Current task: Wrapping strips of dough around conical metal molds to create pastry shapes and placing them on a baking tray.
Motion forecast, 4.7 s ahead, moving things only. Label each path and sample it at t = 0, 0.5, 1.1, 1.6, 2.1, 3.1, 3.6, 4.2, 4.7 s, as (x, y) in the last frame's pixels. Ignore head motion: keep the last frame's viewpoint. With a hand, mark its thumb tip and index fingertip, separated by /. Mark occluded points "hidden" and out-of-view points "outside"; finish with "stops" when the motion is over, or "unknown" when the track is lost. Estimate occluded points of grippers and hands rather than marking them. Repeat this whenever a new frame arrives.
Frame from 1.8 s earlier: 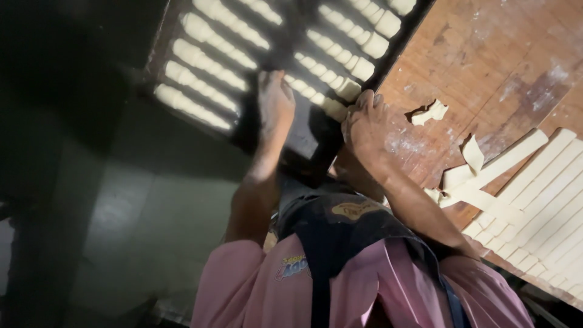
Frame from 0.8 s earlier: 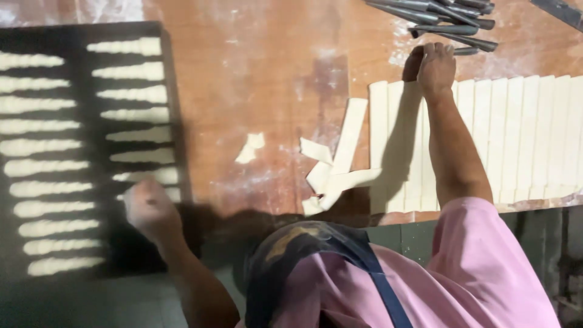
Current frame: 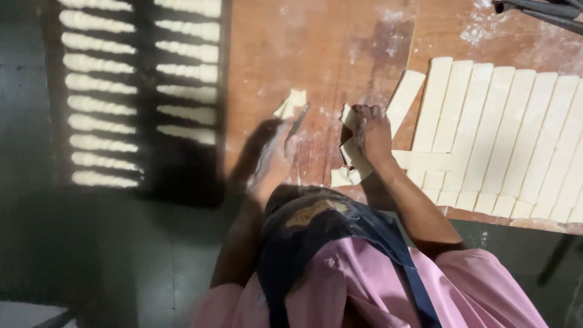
metal cone mold: (296, 124) (299, 136) (299, 157) (303, 170) (316, 162) (338, 143) (348, 134) (355, 121) (354, 119)
dough strip: (363, 161) (327, 151) (318, 167) (309, 171) (326, 151) (342, 145) (351, 134) (340, 135) (325, 144)
left hand: (293, 137)/(290, 123) (297, 144)/(295, 131) (304, 154)/(307, 151) (291, 182)/(289, 175) (299, 194)/(307, 188) (301, 193)/(311, 202) (298, 185)/(292, 172) (291, 171)/(302, 174) (302, 173)/(291, 151)
right hand: (360, 124)/(359, 106) (326, 145)/(325, 143) (311, 159)/(308, 146) (302, 173)/(309, 152) (305, 161)/(311, 143) (315, 171)/(319, 141) (311, 161)/(321, 130) (304, 153)/(314, 129) (309, 151)/(311, 127)

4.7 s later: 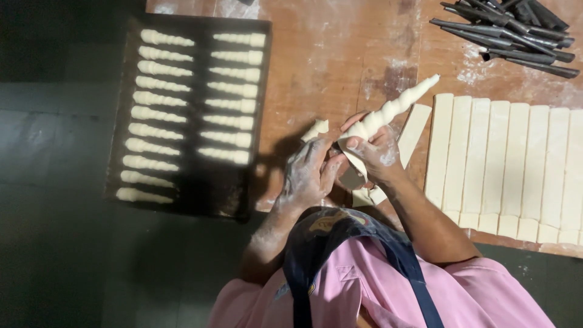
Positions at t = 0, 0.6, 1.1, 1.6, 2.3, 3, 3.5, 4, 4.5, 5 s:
metal cone mold: (384, 114) (378, 118) (365, 126) (371, 124) (368, 133) (316, 137) (303, 138) (296, 140) (292, 144) (254, 143)
dough strip: (362, 133) (358, 141) (353, 153) (354, 159) (345, 167) (337, 178) (341, 175) (364, 136) stops
left hand: (342, 157)/(333, 141) (341, 163)/(334, 149) (338, 158)/(327, 137) (331, 160)/(329, 151) (336, 168)/(328, 154) (326, 170)/(329, 153) (324, 174)/(323, 155) (322, 169)/(321, 150) (322, 186)/(332, 152) (291, 169)/(287, 142)
right hand: (347, 142)/(347, 128) (349, 148)/(346, 132) (355, 134)/(343, 140) (362, 143)/(346, 135) (353, 163)/(347, 132) (330, 178)/(335, 171) (341, 162)/(347, 159) (328, 174)/(325, 138) (343, 164)/(313, 136) (328, 167)/(337, 147)

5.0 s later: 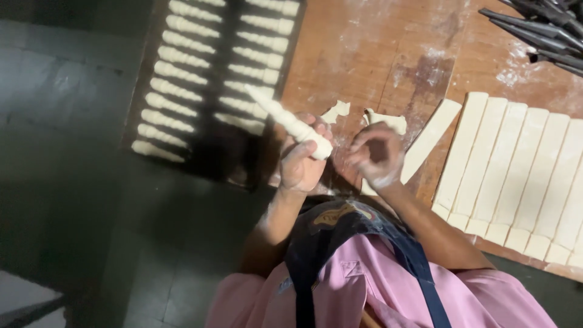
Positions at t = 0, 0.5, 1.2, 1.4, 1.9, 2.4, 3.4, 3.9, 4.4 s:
metal cone mold: (290, 122) (240, 139) (231, 144) (233, 142) (239, 145) (262, 131) stops
metal cone mold: hidden hidden hidden hidden hidden hidden (422, 118) (356, 167) (347, 163)
left hand: (314, 151)/(312, 121) (243, 144)/(221, 117) (245, 144)/(236, 142) (244, 144)/(240, 143) (243, 153)/(241, 146) (259, 142)/(256, 134) (412, 146)/(403, 123) (360, 182)/(359, 178) (362, 182)/(361, 174)
right hand: (353, 153)/(364, 132) (318, 149)/(317, 140) (284, 158)/(284, 147) (292, 157)/(293, 149) (295, 153)/(301, 150) (406, 155)/(415, 149) (428, 115)/(427, 116) (396, 191)/(388, 177) (386, 176)/(386, 162)

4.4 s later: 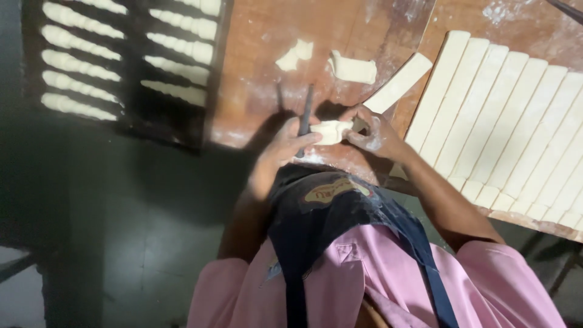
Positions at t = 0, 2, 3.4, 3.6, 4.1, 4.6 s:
metal cone mold: (305, 120) (295, 100) (353, 126) (352, 126) (379, 114) (389, 103)
long dough strip: (378, 103) (425, 132) (465, 144) (464, 142) (475, 138) (481, 136)
left hand: (321, 141)/(321, 132) (304, 120)/(302, 113) (354, 119)/(350, 133) (356, 120)/(349, 135) (378, 129)/(375, 125) (361, 130)/(351, 126)

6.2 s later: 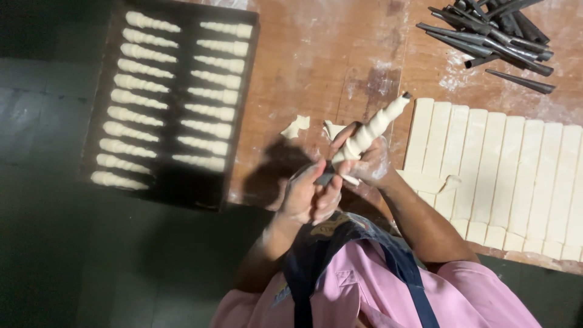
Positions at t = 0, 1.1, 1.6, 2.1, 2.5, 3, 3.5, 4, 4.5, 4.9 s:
metal cone mold: (363, 139) (380, 127) (379, 129) (372, 133) (385, 135) (374, 143) (316, 143) (288, 137) (297, 145) (292, 150)
long dough strip: (414, 180) (412, 183) (411, 188) (408, 184) (408, 186) (365, 184) (400, 184) (398, 190) (382, 177) (382, 177)
left hand: (318, 164)/(343, 177) (321, 158)/(343, 177) (329, 153)/(338, 169) (340, 169)/(334, 145) (342, 166)/(344, 149) (319, 157)/(319, 180) (321, 169)/(326, 152) (305, 167)/(304, 154) (316, 175)/(319, 157) (312, 186)/(321, 151)
right hand: (342, 163)/(340, 142) (342, 164)/(341, 140) (354, 147)/(347, 133) (356, 145)/(340, 143) (359, 165)/(350, 139) (344, 175)/(338, 150) (332, 179)/(337, 170) (332, 166)/(334, 160) (329, 166)/(318, 136) (328, 159)/(310, 133)

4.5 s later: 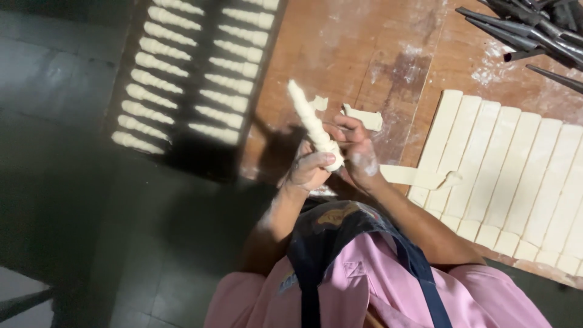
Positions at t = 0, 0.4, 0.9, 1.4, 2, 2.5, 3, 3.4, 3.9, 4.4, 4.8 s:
metal cone mold: (314, 128) (309, 133) (281, 136) (208, 148) (219, 134) (233, 138) stops
metal cone mold: hidden hidden hidden hidden hidden hidden hidden (537, 30) (328, 118) (310, 142) (327, 144)
left hand: (332, 159)/(337, 140) (327, 171)/(339, 134) (292, 168)/(292, 127) (203, 146)/(188, 138) (218, 133)/(217, 133) (227, 147)/(229, 152) (244, 128)/(243, 128) (309, 127)/(309, 125) (333, 120)/(336, 113) (308, 149)/(306, 140) (322, 152)/(324, 141)
right hand: (346, 150)/(337, 118) (346, 143)/(329, 114) (325, 162)/(335, 147) (277, 158)/(278, 148) (271, 145)/(272, 136) (276, 156)/(279, 139) (488, 82)/(510, 70) (518, 39)/(533, 27) (349, 150)/(351, 145) (346, 144)/(349, 143) (340, 145)/(338, 143)

